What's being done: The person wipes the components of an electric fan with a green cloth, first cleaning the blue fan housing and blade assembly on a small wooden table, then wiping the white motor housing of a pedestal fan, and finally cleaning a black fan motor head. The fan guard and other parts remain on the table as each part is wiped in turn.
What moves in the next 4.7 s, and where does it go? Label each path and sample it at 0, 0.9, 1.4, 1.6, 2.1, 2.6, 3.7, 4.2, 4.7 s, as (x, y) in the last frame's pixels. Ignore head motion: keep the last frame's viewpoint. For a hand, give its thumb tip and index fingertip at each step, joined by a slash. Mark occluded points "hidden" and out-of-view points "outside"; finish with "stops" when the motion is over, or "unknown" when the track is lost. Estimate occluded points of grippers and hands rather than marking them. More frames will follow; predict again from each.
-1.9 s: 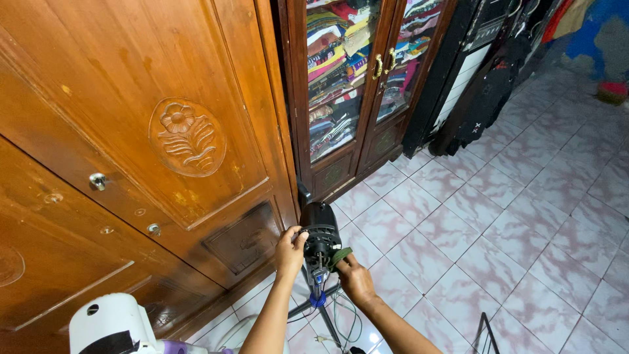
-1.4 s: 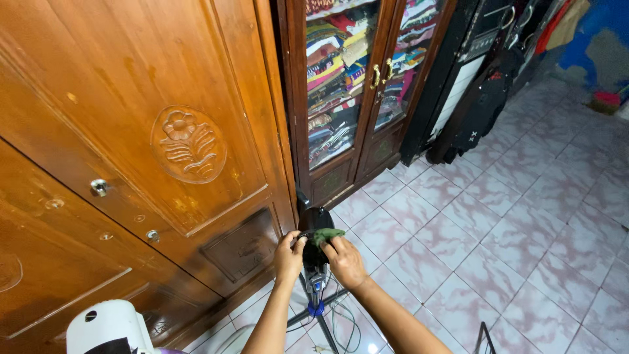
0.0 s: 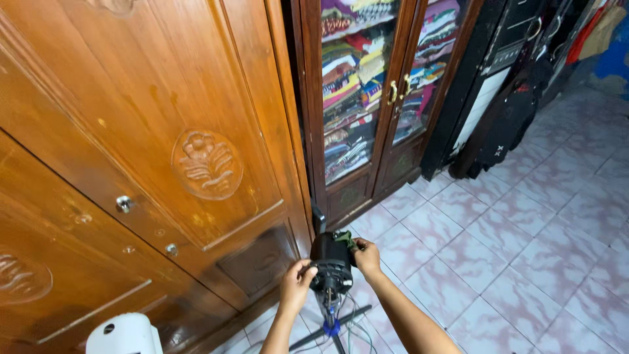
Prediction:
green cloth: (345, 240) (317, 240) (363, 254) (347, 234) (362, 260) (376, 276) (325, 254) (320, 271) (334, 248)
left hand: (316, 269)/(313, 263) (317, 274)/(314, 269) (321, 267)/(317, 262) (325, 272)/(318, 267) (320, 264)/(316, 259) (308, 276)/(303, 267) (324, 250)/(326, 242) (321, 275)/(318, 270) (332, 242)/(332, 238)
right hand: (350, 244)/(347, 244) (321, 241)/(320, 238) (359, 251)/(358, 253) (355, 243)/(354, 244) (361, 258)/(357, 253) (380, 264)/(378, 262) (348, 268)/(348, 258) (342, 266)/(342, 256) (344, 275)/(344, 265)

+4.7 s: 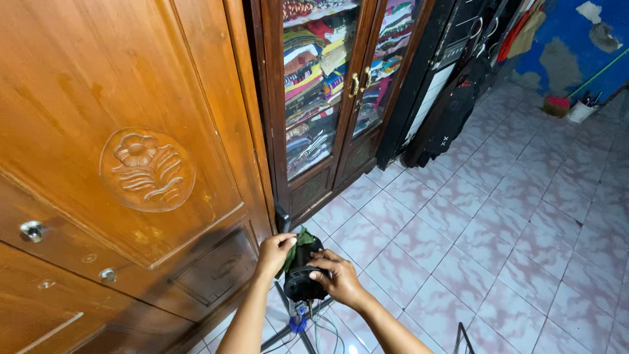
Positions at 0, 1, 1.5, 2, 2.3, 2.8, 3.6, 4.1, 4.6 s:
green cloth: (297, 246) (293, 246) (289, 299) (280, 269) (276, 289) (293, 270) (322, 265) (285, 253) (298, 237)
left hand: (295, 240)/(294, 236) (290, 253)/(287, 248) (284, 291)/(285, 287) (291, 279)/(289, 276) (285, 297)/(284, 292) (289, 263)/(289, 261) (289, 270)/(284, 264) (288, 274)/(283, 269) (285, 276)/(280, 272)
right hand: (310, 276)/(309, 266) (306, 275)/(305, 263) (305, 268)/(303, 257) (302, 263)/(301, 252) (300, 261)/(300, 250) (307, 260)/(300, 252) (327, 254)/(328, 257) (293, 254)/(288, 248) (300, 233)/(290, 230)

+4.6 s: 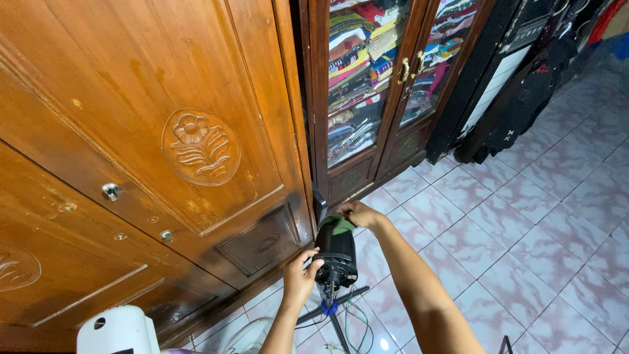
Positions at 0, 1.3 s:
green cloth: (338, 223) (356, 269)
right hand: (340, 220)/(330, 216) (355, 248)/(353, 252)

